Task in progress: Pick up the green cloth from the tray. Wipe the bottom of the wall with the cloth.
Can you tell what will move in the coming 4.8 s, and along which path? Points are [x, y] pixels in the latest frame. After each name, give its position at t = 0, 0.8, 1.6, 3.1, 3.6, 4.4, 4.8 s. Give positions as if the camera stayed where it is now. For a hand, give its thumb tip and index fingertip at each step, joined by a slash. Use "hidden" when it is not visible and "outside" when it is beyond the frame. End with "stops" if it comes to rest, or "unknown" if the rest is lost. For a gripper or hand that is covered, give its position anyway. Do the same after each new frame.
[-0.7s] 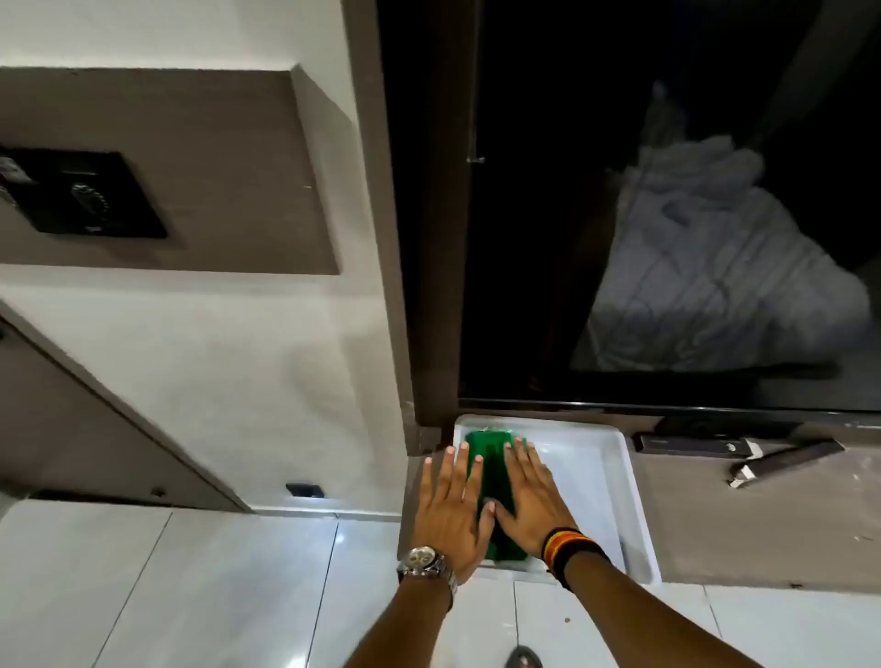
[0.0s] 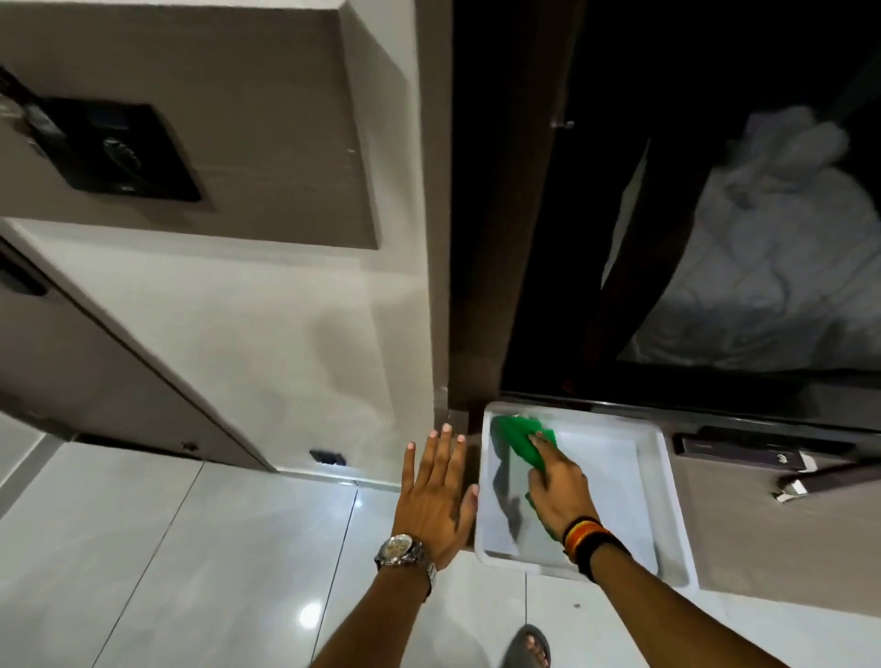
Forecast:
green cloth: [534, 461] [323, 539] [364, 520] [320, 499] [336, 499] [335, 501] [363, 506]
left hand: [474, 486]/[461, 438] [263, 579]/[255, 559] [328, 565]/[319, 552] [308, 551]/[290, 538] stops
right hand: [537, 472]/[535, 434] [330, 530]/[324, 521] [372, 536]/[364, 517] [311, 506]/[301, 495] [329, 507]/[320, 495] [326, 505]/[321, 491] [358, 512]/[352, 496]

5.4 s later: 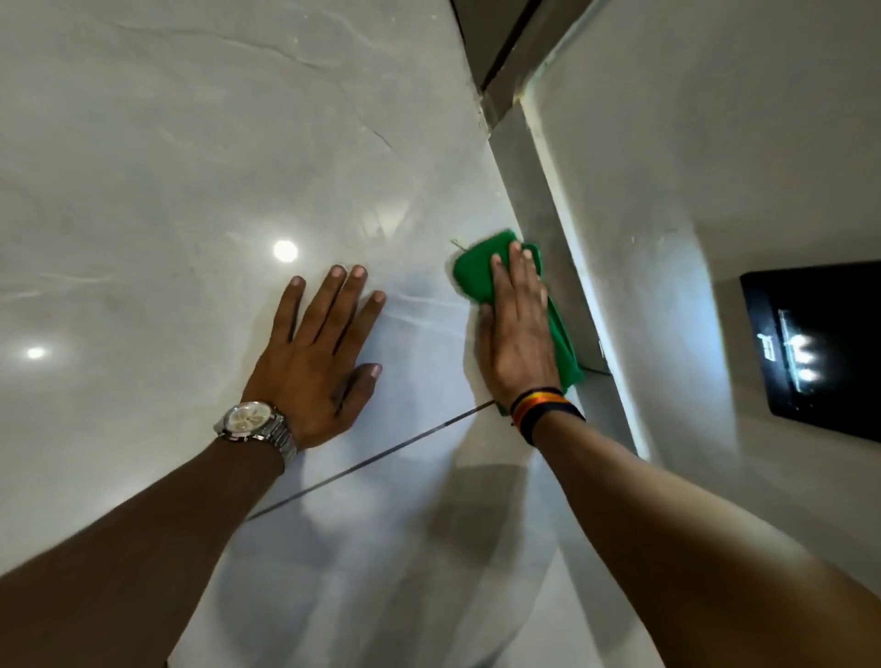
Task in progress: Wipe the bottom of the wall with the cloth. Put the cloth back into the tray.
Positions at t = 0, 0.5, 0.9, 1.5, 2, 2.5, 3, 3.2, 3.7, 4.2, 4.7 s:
green cloth: [518, 317] [483, 270] [427, 196] [539, 388] [546, 470] [477, 233] [583, 540] [572, 609] hidden hidden hidden
left hand: [369, 353]/[367, 284] [370, 356]/[368, 286] [367, 356]/[372, 288] [366, 351]/[368, 285] [368, 353]/[370, 286] [369, 355]/[371, 289] [367, 373]/[367, 305] [349, 505]/[346, 422] unknown
right hand: [494, 305]/[505, 253] [458, 263]/[462, 205] [395, 190]/[394, 131] [504, 376]/[525, 331] [513, 457]/[534, 409] [441, 217]/[470, 166] [559, 530]/[585, 483] [587, 593]/[604, 552] unknown

